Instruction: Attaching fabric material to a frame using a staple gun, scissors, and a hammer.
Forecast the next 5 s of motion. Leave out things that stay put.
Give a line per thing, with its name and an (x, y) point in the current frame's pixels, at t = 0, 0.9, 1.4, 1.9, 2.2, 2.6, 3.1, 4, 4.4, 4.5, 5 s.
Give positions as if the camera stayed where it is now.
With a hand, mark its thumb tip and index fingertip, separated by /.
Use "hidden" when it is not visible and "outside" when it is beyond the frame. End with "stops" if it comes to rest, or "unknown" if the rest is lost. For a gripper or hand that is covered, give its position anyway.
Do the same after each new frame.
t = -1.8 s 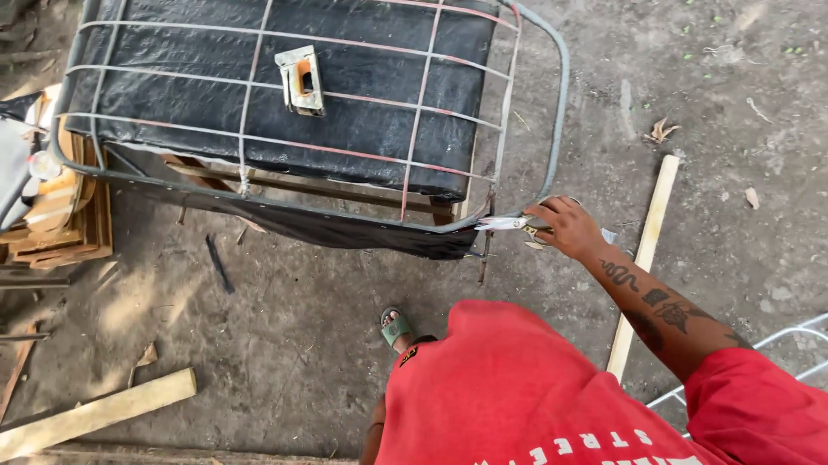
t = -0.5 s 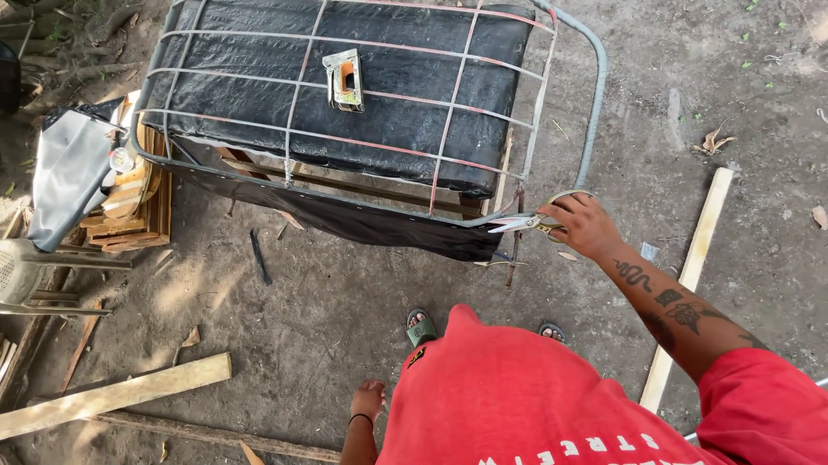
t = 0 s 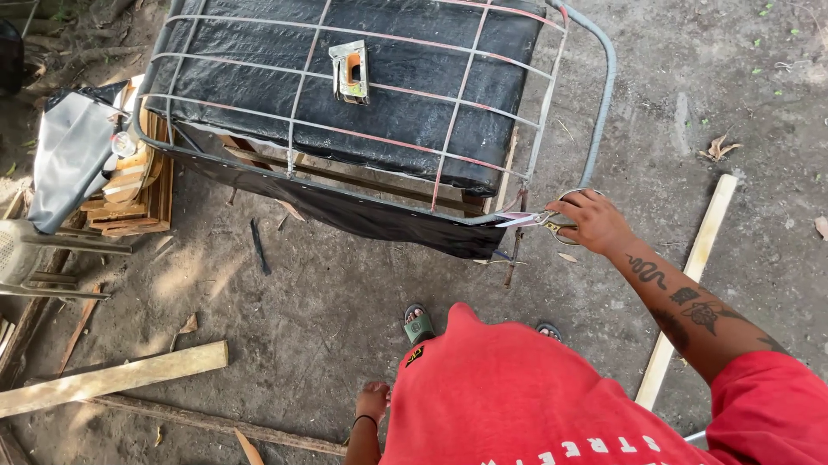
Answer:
metal scissors with brass handles: (541, 218) (555, 222) (557, 225) (545, 223) (530, 222) (532, 225) (533, 230) (540, 221) (548, 223) (535, 224) (501, 237)
left hand: (387, 386)/(389, 387) (393, 448)/(399, 447) outside (389, 431)/(395, 433) (394, 431)/(398, 430) (419, 279)/(414, 274) (506, 230)/(502, 223) (487, 211)/(485, 214) (475, 205)/(477, 206) (475, 205)/(477, 207) (487, 226)/(487, 224)
right hand: (558, 231)/(546, 206) (572, 236)/(561, 211) (571, 236)/(561, 214) (561, 232)/(549, 213) (550, 235)/(536, 213) (551, 236)/(539, 214) (547, 239)/(538, 220) (554, 236)/(545, 211) (565, 242)/(556, 212) (551, 240)/(541, 212) (511, 250)/(504, 224)

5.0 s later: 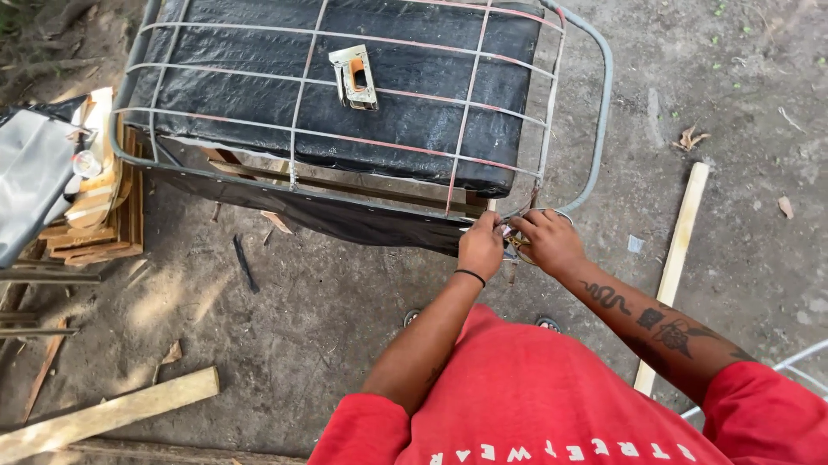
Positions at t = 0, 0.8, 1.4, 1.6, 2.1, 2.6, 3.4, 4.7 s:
metal scissors with brass handles: (511, 235) (497, 231) (526, 230) (503, 232) (471, 233) (463, 229) (440, 221) (416, 218)
thin strip of black and grey fabric: hidden hidden (458, 234) (454, 236) (460, 242) (455, 243) (448, 242) (426, 231)
left hand: (499, 224)/(499, 222) (487, 237)/(487, 237) (461, 240)/(454, 238) (463, 241)/(463, 245) (464, 241)/(467, 249) (459, 244)/(461, 254) (459, 245)/(460, 252) (451, 245)/(451, 257)
right hand: (522, 247)/(514, 222) (507, 246)/(499, 222) (538, 254)/(535, 222) (515, 252)/(508, 225) (486, 247)/(479, 222) (476, 244)/(470, 220) (460, 241)/(450, 212) (423, 238)/(420, 207)

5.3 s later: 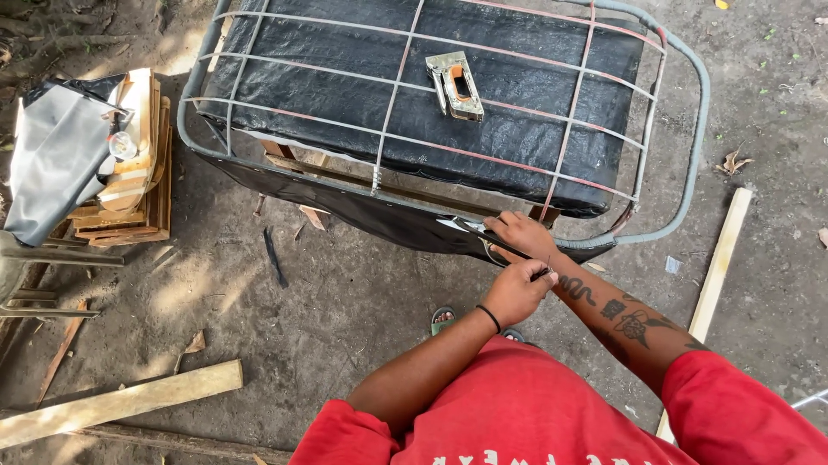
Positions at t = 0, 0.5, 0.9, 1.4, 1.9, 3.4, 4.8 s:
metal scissors with brass handles: (476, 229) (459, 225) (450, 221) (515, 216) (508, 231) (420, 212) (376, 203)
thin strip of black and grey fabric: (515, 253) (499, 249) (488, 247) (449, 264) (419, 224) (423, 227) (385, 214)
left hand: (553, 274)/(550, 285) (547, 276)/(545, 288) (541, 280)/(538, 294) (436, 286)/(423, 269) (422, 221)/(407, 222) (424, 231)/(427, 229) (404, 233)/(409, 232)
right hand: (492, 251)/(487, 219) (475, 244)/(471, 215) (463, 235)/(461, 209) (521, 239)/(521, 210) (518, 253)/(519, 224) (435, 228)/(425, 205) (390, 222)/(383, 195)

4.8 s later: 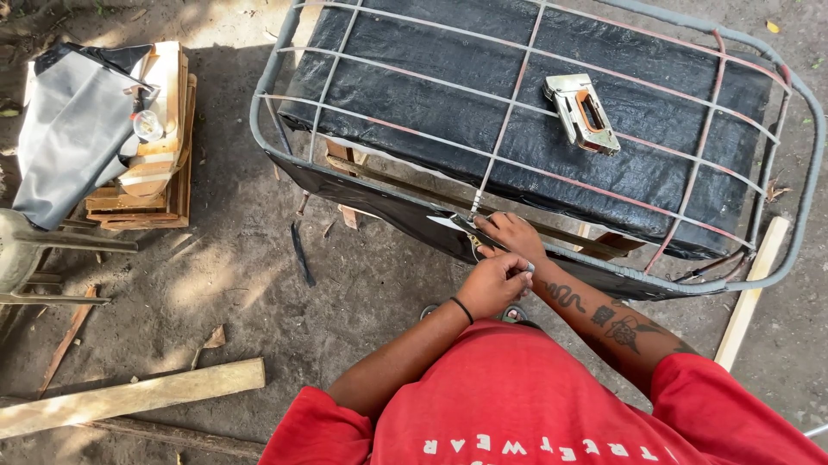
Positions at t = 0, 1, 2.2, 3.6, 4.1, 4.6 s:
metal scissors with brass handles: (468, 229) (441, 214) (478, 200) (400, 208) (395, 202) (379, 198)
thin strip of black and grey fabric: (502, 251) (473, 257) (387, 243) (402, 233) (400, 229) (393, 228)
left hand: (527, 275)/(529, 272) (508, 296)/(513, 294) (337, 269)/(311, 251) (400, 230)/(402, 231) (398, 228)/(401, 228) (392, 229)/(396, 230)
right hand: (481, 250)/(478, 221) (452, 233)/(448, 207) (481, 227)/(484, 195) (412, 223)/(406, 198) (407, 218)/(401, 193) (394, 214)/(383, 189)

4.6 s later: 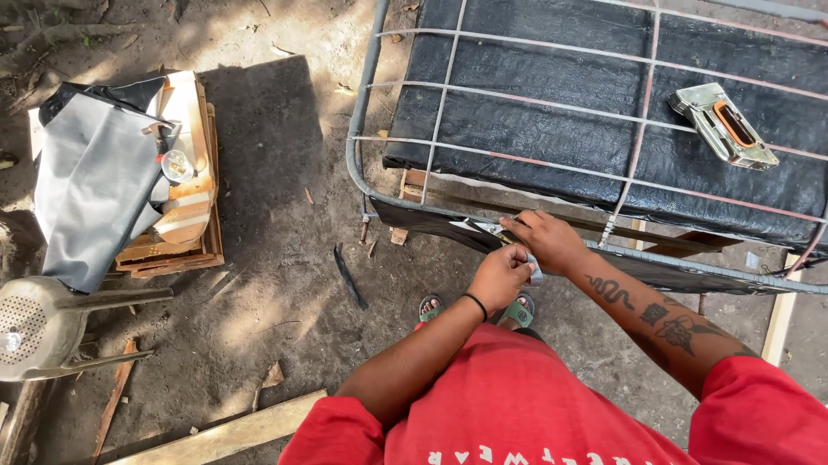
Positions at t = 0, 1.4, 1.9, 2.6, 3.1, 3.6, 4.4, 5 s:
metal scissors with brass handles: (498, 231) (445, 220) (442, 208) (513, 235) (476, 230) (462, 223) (452, 209) (412, 212)
thin strip of black and grey fabric: (530, 265) (500, 266) (464, 262) (395, 220) (396, 231) (400, 226) (409, 245) (422, 245)
left hand: (531, 266)/(532, 265) (517, 300)/(517, 295) (478, 313)/(481, 306) (407, 205)/(394, 211) (401, 221)/(400, 224) (400, 228)/(406, 226) (406, 229)/(412, 226) (420, 227)/(424, 231)
right hand: (515, 246)/(503, 221) (459, 235)/(453, 210) (459, 226)/(450, 199) (523, 255)/(520, 224) (489, 247)/(486, 217) (476, 241)/(472, 214) (464, 234)/(461, 201) (428, 233)/(420, 206)

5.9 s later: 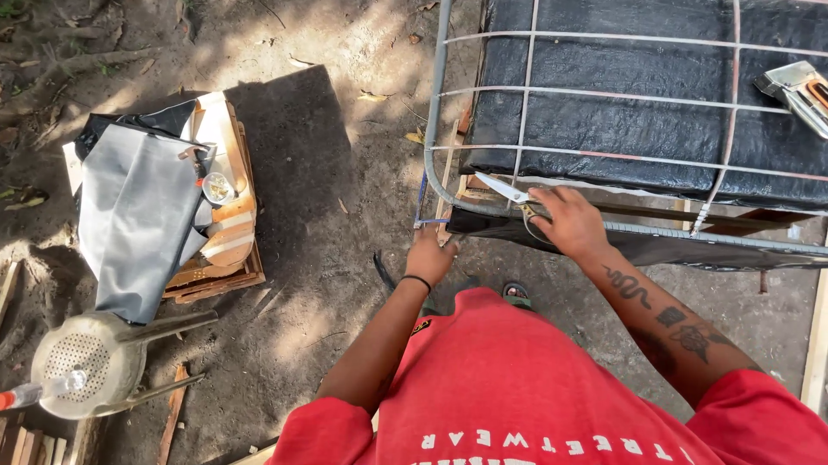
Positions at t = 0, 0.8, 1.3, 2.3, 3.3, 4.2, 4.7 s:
metal scissors with brass handles: (520, 198) (492, 219) (512, 209) (488, 218) (601, 232) (653, 111) hidden
left hand: (461, 244)/(439, 234) (447, 197)/(450, 201) (413, 194)/(410, 188) (446, 209)/(447, 214) (337, 383)/(342, 379) (404, 454)/(408, 452) (252, 441)/(260, 441)
right hand: (532, 219)/(530, 191) (506, 238)/(500, 210) (522, 231)/(521, 201) (500, 233)/(496, 209) (597, 251)/(617, 228) (606, 158)/(615, 138) (448, 309)/(448, 299)

